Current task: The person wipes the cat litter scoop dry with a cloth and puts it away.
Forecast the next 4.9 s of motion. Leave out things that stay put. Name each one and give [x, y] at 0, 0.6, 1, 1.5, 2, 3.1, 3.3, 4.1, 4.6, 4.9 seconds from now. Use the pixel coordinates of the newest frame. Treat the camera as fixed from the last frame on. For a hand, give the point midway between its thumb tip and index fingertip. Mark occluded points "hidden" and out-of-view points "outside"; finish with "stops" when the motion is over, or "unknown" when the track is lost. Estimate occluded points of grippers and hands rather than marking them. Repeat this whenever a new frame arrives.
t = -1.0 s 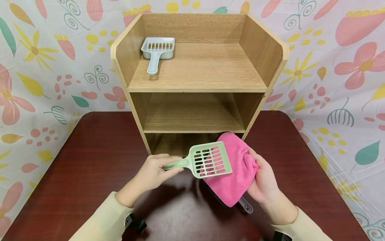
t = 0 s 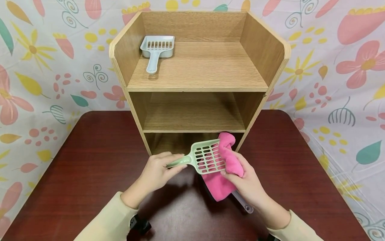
green litter scoop: [203, 158] [197, 156] [202, 165] [200, 158] [204, 155] [196, 136] [196, 131] [198, 101] [192, 81] [193, 78]
pink cloth with black backing: [225, 169] [220, 173] [224, 168] [225, 168] [229, 168] [239, 168] [239, 168] [239, 170] stops
left hand: [191, 162] [186, 161] [191, 169] [189, 163] [185, 162] [174, 146] [173, 141] [170, 114] [173, 93] [174, 88]
right hand: [229, 162] [229, 167] [229, 164] [228, 163] [236, 162] [252, 161] stops

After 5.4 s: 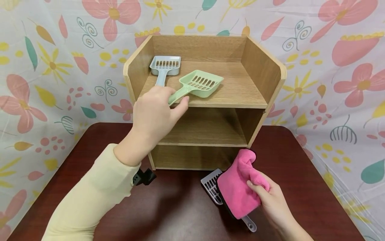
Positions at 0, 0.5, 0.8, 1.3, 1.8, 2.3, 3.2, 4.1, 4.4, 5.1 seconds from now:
green litter scoop: [196, 85] [199, 86] [201, 87] [201, 80] [195, 72] [194, 70] stops
pink cloth with black backing: [241, 184] [241, 185] [242, 185] [241, 185] [242, 186] [242, 186] [244, 186] [249, 184] [253, 184] [258, 180]
left hand: [187, 98] [194, 103] [194, 102] [207, 102] [206, 92] [202, 87] [201, 88] [197, 123] [196, 136] [197, 154]
right hand: [253, 178] [254, 178] [253, 178] [253, 178] [254, 178] [255, 179] [256, 179] [265, 174] [268, 173] [274, 171]

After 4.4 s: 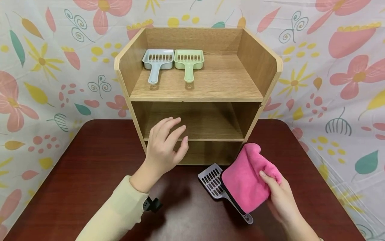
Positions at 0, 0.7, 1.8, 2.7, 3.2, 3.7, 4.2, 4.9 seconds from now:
pink cloth with black backing: [249, 178] [255, 175] [262, 172] [265, 172] [266, 172] [265, 172] [262, 173] [253, 177]
lavender litter scoop: [218, 187] [218, 187] [218, 187] [218, 187] [218, 182] [209, 175] [204, 172] [201, 167]
left hand: [191, 132] [193, 150] [220, 184] [239, 206] [235, 204] [224, 194] [206, 187] [194, 180]
right hand: [264, 167] [270, 165] [277, 163] [280, 163] [280, 163] [279, 163] [277, 164] [264, 168]

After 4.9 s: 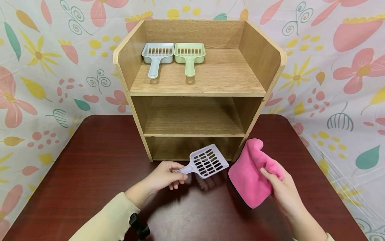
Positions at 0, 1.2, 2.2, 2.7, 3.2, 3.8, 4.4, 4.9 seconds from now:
pink cloth with black backing: [254, 173] hidden [225, 168] [226, 171] [227, 170] [225, 168] [217, 168] [209, 171]
lavender litter scoop: [203, 163] [208, 164] [202, 162] [202, 161] [205, 169] [208, 181] stops
left hand: [194, 176] [196, 169] [193, 166] [191, 166] [195, 174] [196, 182] stops

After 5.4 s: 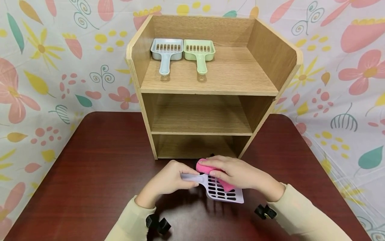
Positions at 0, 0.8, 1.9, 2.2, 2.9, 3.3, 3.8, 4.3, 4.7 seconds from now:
pink cloth with black backing: [217, 172] [219, 167] [225, 166] [221, 168] [230, 165] [231, 164] [229, 162] [229, 161] [227, 159]
lavender litter scoop: [217, 184] [216, 181] [213, 177] [217, 181] [212, 171] [209, 166] [208, 161] [208, 152] [208, 147]
left hand: [205, 181] [205, 177] [202, 174] [204, 177] [198, 169] [196, 166] [195, 163] [194, 158] [196, 157]
right hand: [211, 169] [219, 163] [224, 161] [216, 164] [230, 152] [235, 148] [237, 147] [244, 145] [247, 147]

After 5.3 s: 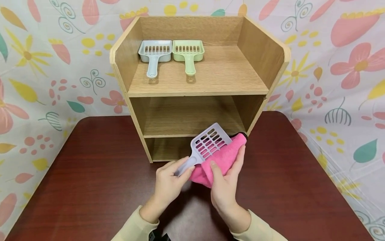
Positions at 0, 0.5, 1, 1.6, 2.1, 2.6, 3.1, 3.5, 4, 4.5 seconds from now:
pink cloth with black backing: [220, 162] [226, 158] [225, 158] [224, 157] [225, 153] [227, 155] [235, 149] [216, 156] [218, 160] [229, 160]
lavender litter scoop: [206, 147] [208, 148] [205, 148] [205, 149] [200, 152] [199, 159] [202, 162] [203, 168] stops
left hand: [197, 163] [198, 164] [197, 163] [196, 163] [190, 164] [188, 167] [187, 168] [189, 170] [191, 171] [192, 171]
right hand: [234, 154] [242, 148] [240, 150] [240, 149] [238, 143] [233, 143] [243, 141] [223, 162] [218, 170] [229, 170]

